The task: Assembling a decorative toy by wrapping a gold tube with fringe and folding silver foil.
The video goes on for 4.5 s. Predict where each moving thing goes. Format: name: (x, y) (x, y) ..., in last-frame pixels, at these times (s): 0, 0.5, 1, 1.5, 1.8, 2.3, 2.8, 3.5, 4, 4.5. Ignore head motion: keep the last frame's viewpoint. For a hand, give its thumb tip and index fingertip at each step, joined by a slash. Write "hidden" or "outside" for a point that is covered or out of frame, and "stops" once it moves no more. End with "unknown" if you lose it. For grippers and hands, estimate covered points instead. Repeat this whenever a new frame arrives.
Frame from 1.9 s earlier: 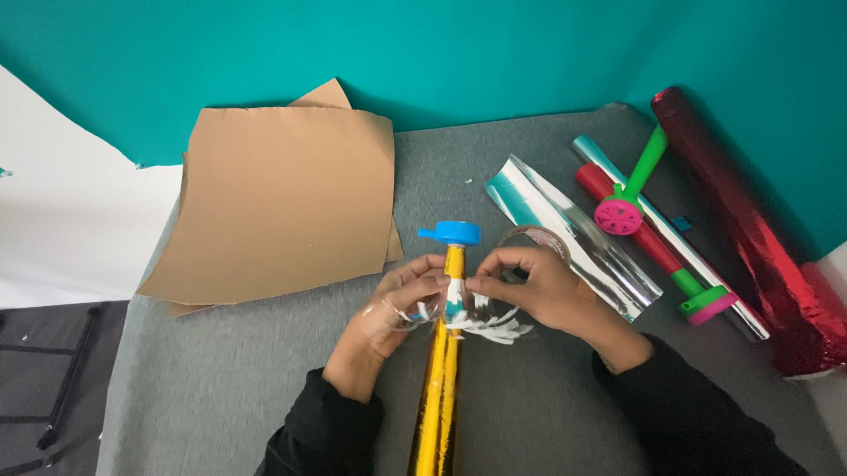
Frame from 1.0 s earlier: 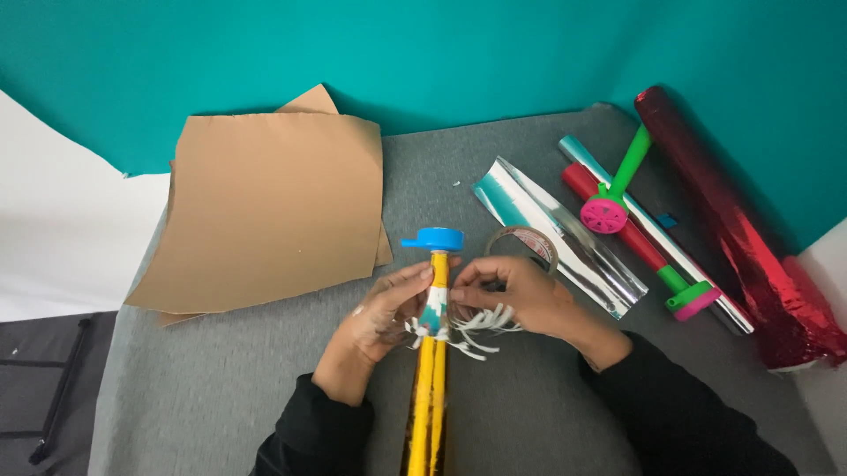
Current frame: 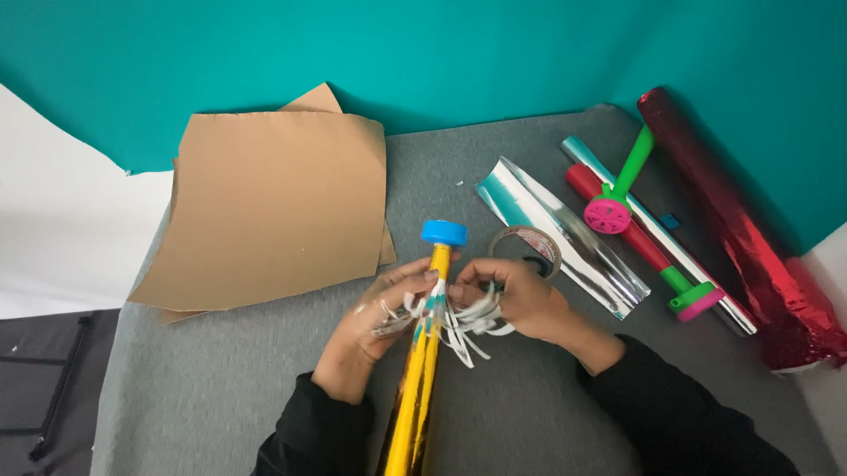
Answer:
gold foil toy horn with blue cap: (422, 354) (417, 361) (441, 365) (460, 366) (459, 362) (483, 361) (488, 359) (488, 359) (482, 362) (468, 361)
silver foil fringe strip: (438, 312) (438, 310) (442, 320) (446, 321) (444, 319) (457, 318) (460, 324) (457, 329) (456, 325) (451, 318)
left hand: (442, 275)/(450, 265) (446, 287)/(447, 268) (440, 293)/(451, 274) (444, 289)/(448, 277) (440, 288)/(448, 276) (440, 288)/(459, 268) (445, 293)/(460, 288) (455, 310)/(461, 307) (455, 317)/(458, 303) (458, 311)/(467, 306)
right hand: (449, 287)/(455, 299) (450, 290)/(452, 298) (451, 291)/(448, 292) (455, 286)/(454, 286) (479, 289)/(454, 251) (465, 276)/(462, 236) (470, 279)/(463, 242) (465, 285)/(460, 247) (464, 285)/(459, 248) (456, 281)/(459, 247)

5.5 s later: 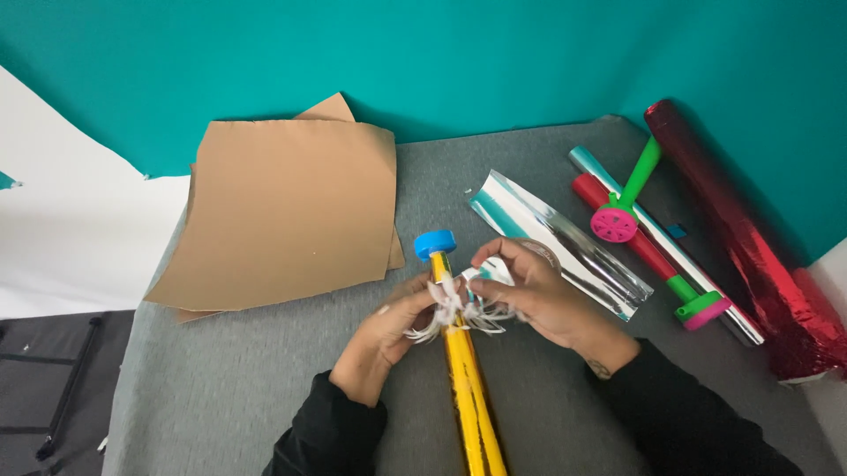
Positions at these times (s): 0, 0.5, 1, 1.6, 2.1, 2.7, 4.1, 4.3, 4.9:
silver foil fringe strip: (463, 299) (465, 299) (464, 301) (463, 301) (455, 309) (450, 311) (452, 317) stops
left hand: (464, 285)/(463, 283) (466, 280)/(458, 283) (446, 268)/(454, 279) (440, 254)/(464, 269) (459, 274)/(458, 273) (453, 274)/(462, 265) (448, 277)/(465, 261) (453, 292)/(463, 265) (452, 290)/(463, 262)
right hand: (468, 285)/(473, 261) (474, 280)/(472, 271) (467, 280)/(484, 292) (463, 283)/(474, 292) (460, 290)/(466, 298) (460, 295)/(465, 303) stops

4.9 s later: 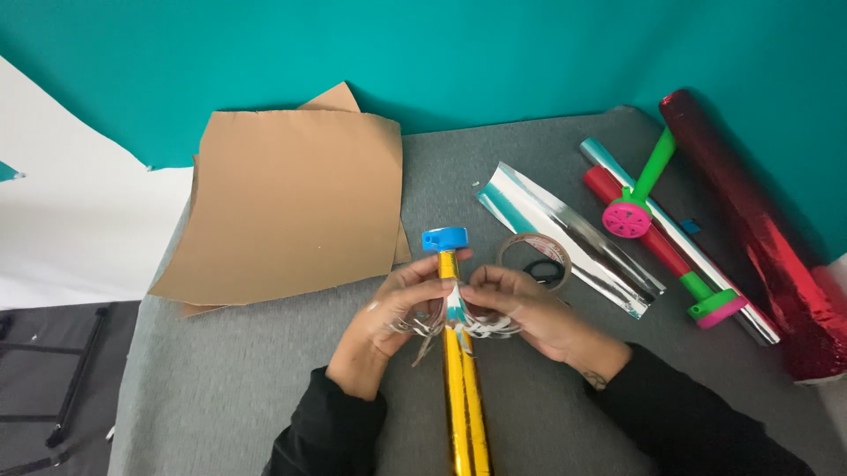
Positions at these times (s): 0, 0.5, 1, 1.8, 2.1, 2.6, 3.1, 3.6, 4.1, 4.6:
gold foil toy horn with blue cap: (459, 357) (454, 357) (451, 356) (453, 368) (456, 359) (449, 355) (449, 348) stops
silver foil fringe strip: (455, 315) (462, 320) (460, 315) (464, 325) (466, 328) (457, 329) (455, 333) (448, 331) stops
left hand: (459, 286)/(470, 257) (469, 295)/(470, 264) (470, 291)/(466, 263) (466, 282)/(467, 269) (472, 280)/(472, 281) (463, 303)/(478, 268) (458, 299)/(478, 269) (453, 300)/(465, 276) (447, 293)/(459, 275) (448, 301)/(460, 284)
right hand: (463, 292)/(468, 300) (466, 297)/(471, 289) (484, 260)/(502, 254) (404, 331)/(407, 325) (420, 270)/(413, 270) (481, 283)/(470, 276) (501, 312)/(497, 274) (488, 368)/(472, 302) (488, 368)/(464, 299) (490, 381)/(475, 312)

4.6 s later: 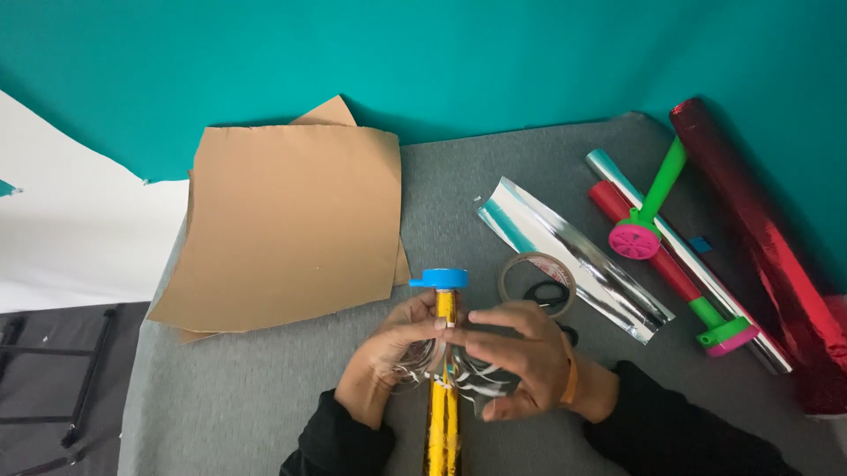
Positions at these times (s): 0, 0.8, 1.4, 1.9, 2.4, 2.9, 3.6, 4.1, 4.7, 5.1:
silver foil fringe strip: (446, 364) (445, 354) (442, 350) (438, 348) (436, 350) (437, 349) (438, 345) (434, 346) (437, 336) (438, 332)
left hand: (447, 327)/(460, 306) (447, 308)/(456, 298) (449, 310)/(457, 294) (442, 307)/(449, 289) (444, 314)/(449, 291) (443, 311)/(446, 289) (445, 307)/(447, 282) (437, 298)/(446, 287) (433, 292)/(441, 278) (432, 293)/(438, 277)
right hand: (490, 416)/(474, 345) (470, 410)/(460, 358) (461, 412)/(447, 369) (467, 414)/(461, 370) (467, 417)/(464, 368) (467, 417)/(464, 370) (540, 308)/(453, 329) (527, 287)/(445, 322) (521, 279)/(449, 317) (513, 279)/(447, 312)

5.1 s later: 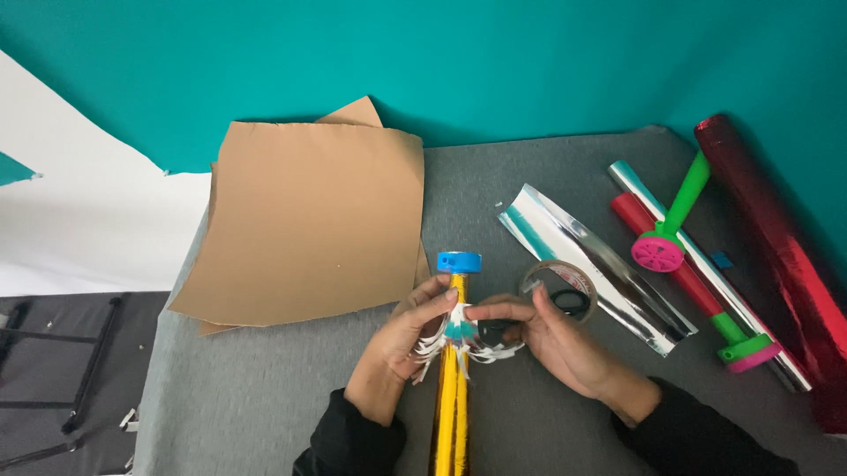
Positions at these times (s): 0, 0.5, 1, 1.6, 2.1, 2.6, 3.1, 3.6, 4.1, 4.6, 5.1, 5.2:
gold foil toy horn with blue cap: (454, 368) (454, 371) (455, 372) (460, 376) (461, 377) (467, 380) (463, 379) stops
silver foil fringe strip: (459, 335) (466, 342) (465, 346) (469, 348) (470, 350) (475, 357) (472, 358) (473, 363) (473, 361) (466, 355) stops
left hand: (455, 295)/(459, 279) (462, 305)/(483, 289) (480, 299)/(489, 287) (481, 305)/(494, 295) (477, 312)/(490, 297) (482, 320)/(496, 307) (482, 317)/(498, 304) (473, 318)/(492, 307) (478, 316)/(494, 307) (472, 307)/(489, 300) stops
right hand: (538, 285)/(469, 314) (532, 295)/(464, 315) (511, 312)/(516, 300) (509, 316)/(506, 312) (501, 328)/(486, 319) (490, 332)/(477, 325) (487, 329)/(473, 333) (491, 331)/(474, 337) (489, 329)/(471, 334) (494, 327)/(485, 338) stops

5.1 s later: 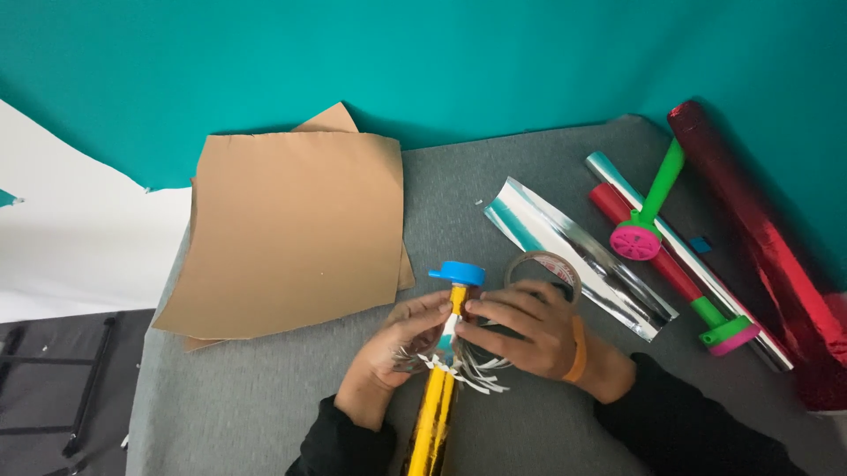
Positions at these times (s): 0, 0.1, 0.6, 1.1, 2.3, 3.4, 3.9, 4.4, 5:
gold foil toy horn with blue cap: (441, 373) (443, 373) (442, 374) (440, 374) (430, 366) (457, 226) (436, 161) (443, 193) (448, 223)
silver foil fringe strip: (449, 353) (451, 354) (450, 356) (450, 354) (437, 345) (549, 217) (494, 166) (497, 177) (507, 212)
left hand: (452, 305)/(471, 291) (454, 309)/(473, 295) (455, 306)/(474, 296) (455, 306)/(476, 298) (433, 299)/(462, 280) (429, 278)/(454, 279) (435, 278)/(457, 276) (436, 280)/(458, 275) (432, 284)/(444, 267)
right hand: (464, 323)/(458, 328) (467, 325)/(464, 332) (470, 330)/(467, 335) (471, 326)/(469, 334) (488, 349)/(460, 321) (634, 184)/(611, 179) (566, 133)/(562, 135) (550, 132)/(574, 126) (598, 290)/(620, 264)

